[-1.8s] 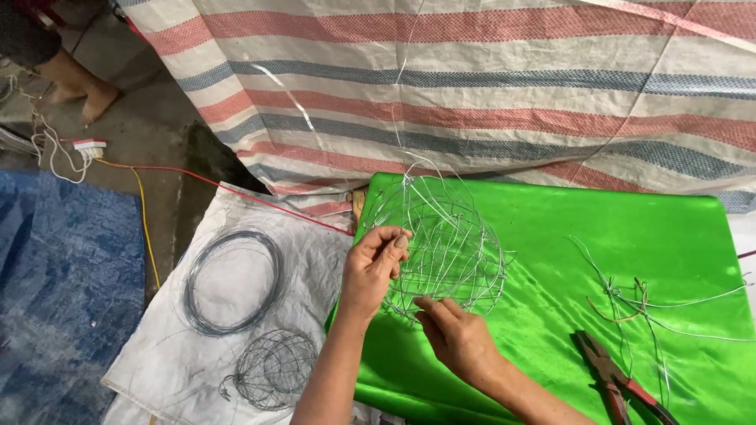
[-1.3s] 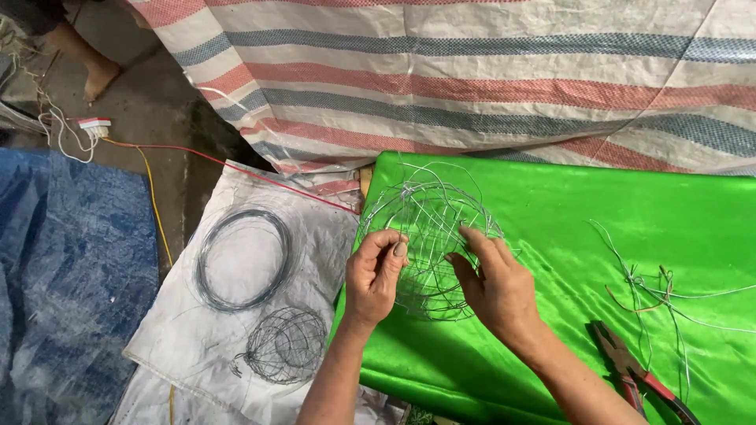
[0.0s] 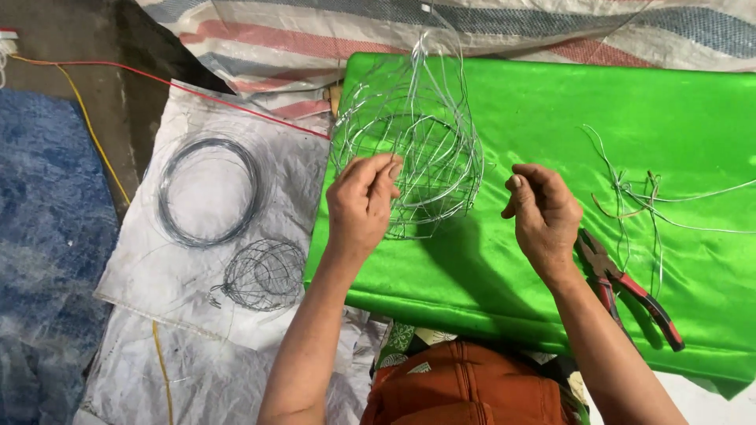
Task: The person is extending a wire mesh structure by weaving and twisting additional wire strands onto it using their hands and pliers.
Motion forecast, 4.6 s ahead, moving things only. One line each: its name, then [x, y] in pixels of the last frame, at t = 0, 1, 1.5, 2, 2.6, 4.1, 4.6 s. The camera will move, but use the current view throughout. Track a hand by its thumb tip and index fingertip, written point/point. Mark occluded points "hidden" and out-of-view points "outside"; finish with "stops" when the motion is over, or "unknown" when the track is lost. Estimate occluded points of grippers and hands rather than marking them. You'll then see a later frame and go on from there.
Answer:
large wire mesh cage: [410, 148] [483, 127] [475, 104] [469, 98] [478, 96] [505, 78] [511, 80]
red and black pliers: [614, 277] [614, 277] [614, 277] [614, 277] hidden [625, 289] [632, 243]
left hand: [390, 167]/[398, 161] [480, 52]/[482, 39] [456, 180]/[461, 167] [493, 172]/[494, 170] [496, 152]/[487, 167] [485, 156]/[480, 161] [489, 161]/[482, 169]
right hand: [519, 179]/[518, 167] [503, 223]/[509, 212] [529, 192]/[534, 178] [514, 188]/[512, 181] [516, 172]/[515, 174] [613, 323]/[622, 326] [625, 274]/[638, 280]

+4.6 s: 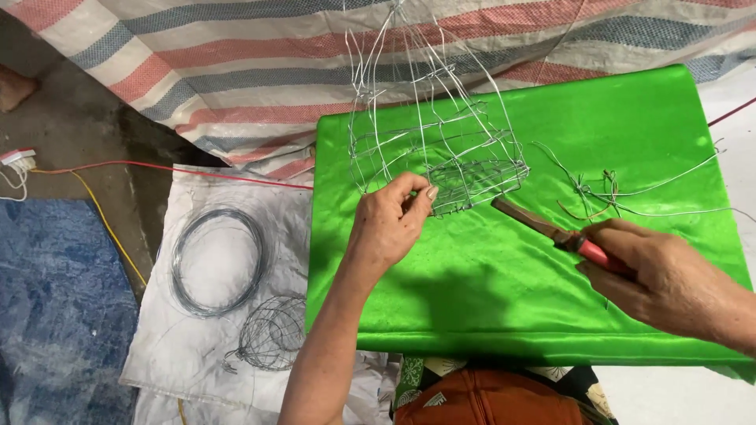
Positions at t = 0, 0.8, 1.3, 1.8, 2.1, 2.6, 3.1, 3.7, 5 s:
large wire mesh cage: [435, 124] [427, 126] [426, 128] [427, 129] [427, 130] [424, 127] stops
red and black pliers: [573, 242] [518, 220] [540, 254] [550, 277] [543, 279] [510, 244] [498, 231] [502, 234] [511, 236]
right hand: [586, 270]/[600, 274] [546, 234]/[568, 226] [555, 298]/[563, 303] [601, 335]/[546, 297] [584, 329]/[596, 332] [535, 290]/[556, 290] [522, 256]/[545, 261] [527, 254]/[550, 259] [522, 254]/[547, 250]

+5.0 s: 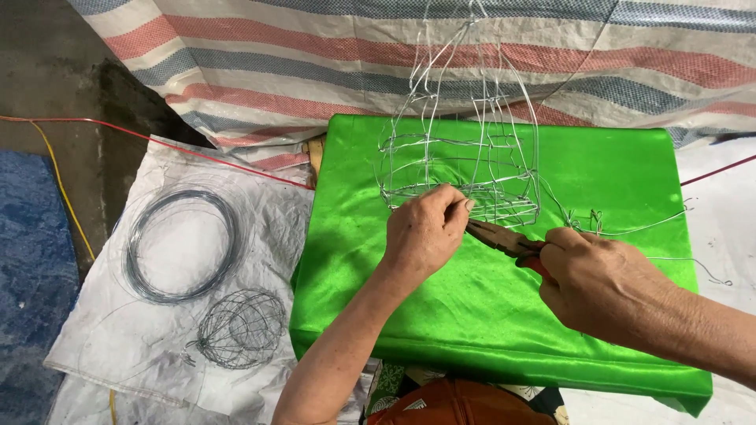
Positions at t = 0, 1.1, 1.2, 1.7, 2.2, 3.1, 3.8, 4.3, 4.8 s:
large wire mesh cage: [461, 136] [511, 163] [513, 165] [507, 163] [490, 185] [473, 200] [440, 201] [410, 233] [390, 239]
red and black pliers: [528, 251] [531, 261] [526, 262] [518, 260] [552, 292] [569, 304] stops
long wavy wire strand: hidden hidden hidden hidden hidden hidden [430, 296] [465, 295] [505, 199]
left hand: [469, 203]/[458, 218] [473, 229]/[463, 240] [471, 226]/[469, 236] [459, 217]/[458, 228] [446, 246]/[445, 252] [428, 271]/[430, 271] [416, 318]/[418, 318] [458, 321]/[455, 323] [394, 192]/[383, 186]
right hand: [533, 270]/[555, 270] [527, 278]/[545, 295] [522, 282]/[538, 294] [521, 280]/[537, 288] [553, 309]/[561, 297] [453, 279]/[460, 255] [476, 264]/[474, 257] [439, 235]/[448, 216] [457, 219]/[447, 204]

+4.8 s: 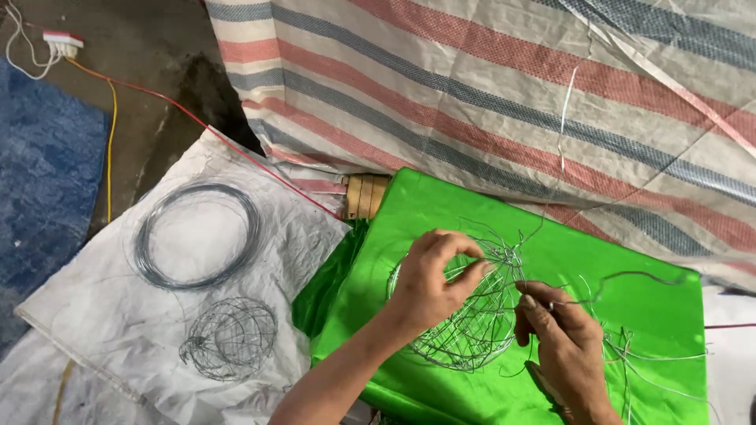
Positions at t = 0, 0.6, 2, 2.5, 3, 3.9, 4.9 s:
large wire mesh cage: [461, 305] [462, 302] [521, 306] [515, 302] [512, 300] [490, 304] [491, 307]
long wavy wire strand: [579, 300] [588, 314] [486, 298] [474, 298] [471, 305] [475, 297] [441, 255]
left hand: [484, 265]/[476, 256] [523, 279]/[514, 239] [519, 282]/[533, 250] [523, 276]/[520, 247] [524, 281]/[519, 246] [436, 264]/[432, 252] [506, 361]/[503, 341]
right hand: [527, 305]/[518, 287] [543, 328]/[533, 310] [507, 323]/[505, 305] [502, 324]/[503, 306] [499, 325]/[504, 302] [519, 338]/[513, 327] [490, 389]/[485, 379]

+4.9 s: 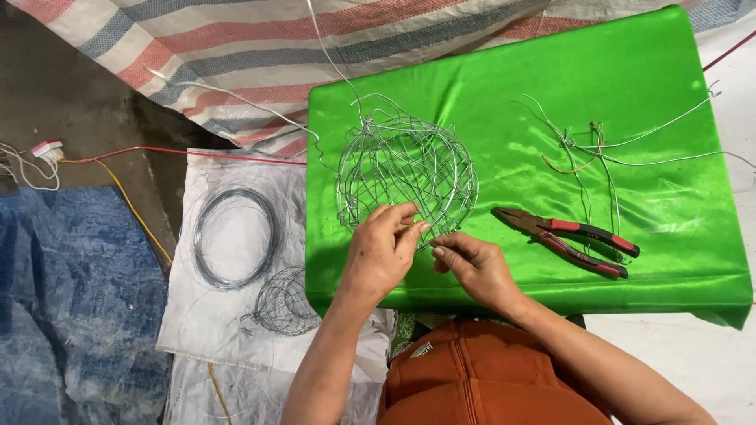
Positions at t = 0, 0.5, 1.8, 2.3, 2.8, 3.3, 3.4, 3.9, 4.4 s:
large wire mesh cage: [406, 179] [405, 181] [390, 151] [394, 151] [394, 159] [393, 160] [396, 160] [396, 165] [406, 162]
long wavy wire strand: [321, 159] [322, 143] [373, 194] [384, 186] [372, 176] [334, 159] [327, 159] [297, 119] [319, 129]
left hand: [420, 223]/[414, 207] [411, 204]/[406, 197] [381, 167]/[377, 163] [386, 168]/[382, 166] [391, 169]/[391, 171] [384, 170]/[381, 171] [382, 165]/[379, 169] [368, 164]/[370, 168] [385, 171]/[383, 171]
right hand: [437, 252]/[431, 246] [438, 294]/[441, 284] [473, 287]/[470, 281] [470, 285]/[467, 290] [444, 285]/[441, 288] [426, 307]/[421, 295] [427, 296]/[421, 286] [400, 250]/[397, 251] [400, 217]/[394, 217]

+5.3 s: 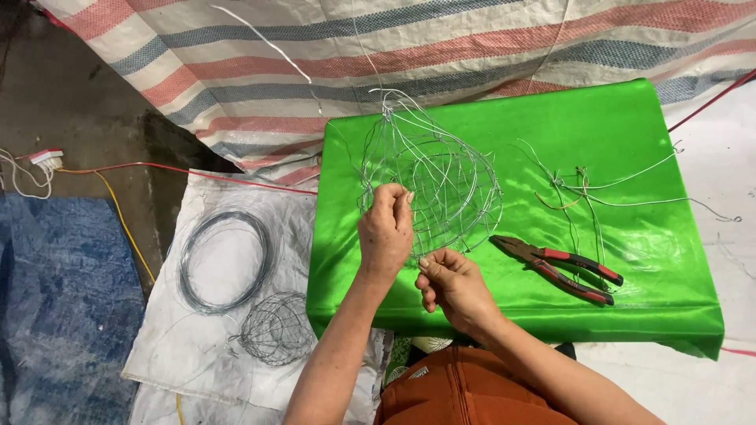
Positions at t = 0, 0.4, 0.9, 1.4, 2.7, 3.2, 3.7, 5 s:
large wire mesh cage: [431, 189] [442, 179] [435, 175] [426, 172] [452, 187] [455, 184] [456, 192] [463, 212]
long wavy wire strand: [328, 142] [329, 141] [322, 130] [306, 151] [327, 146] [338, 147] [372, 127] [399, 127]
left hand: [406, 198]/[406, 197] [407, 199]/[407, 197] [397, 193]/[398, 192] [391, 199]/[392, 193] [405, 200]/[406, 197] [415, 201]/[415, 200] [437, 217]/[437, 206] [444, 227]/[441, 226]
right hand: [421, 259]/[424, 267] [425, 250]/[426, 254] [421, 248]/[422, 253] [419, 244]/[419, 250] [422, 267]/[426, 264] [421, 266]/[427, 265] [428, 261]/[433, 262] [425, 268]/[427, 270]

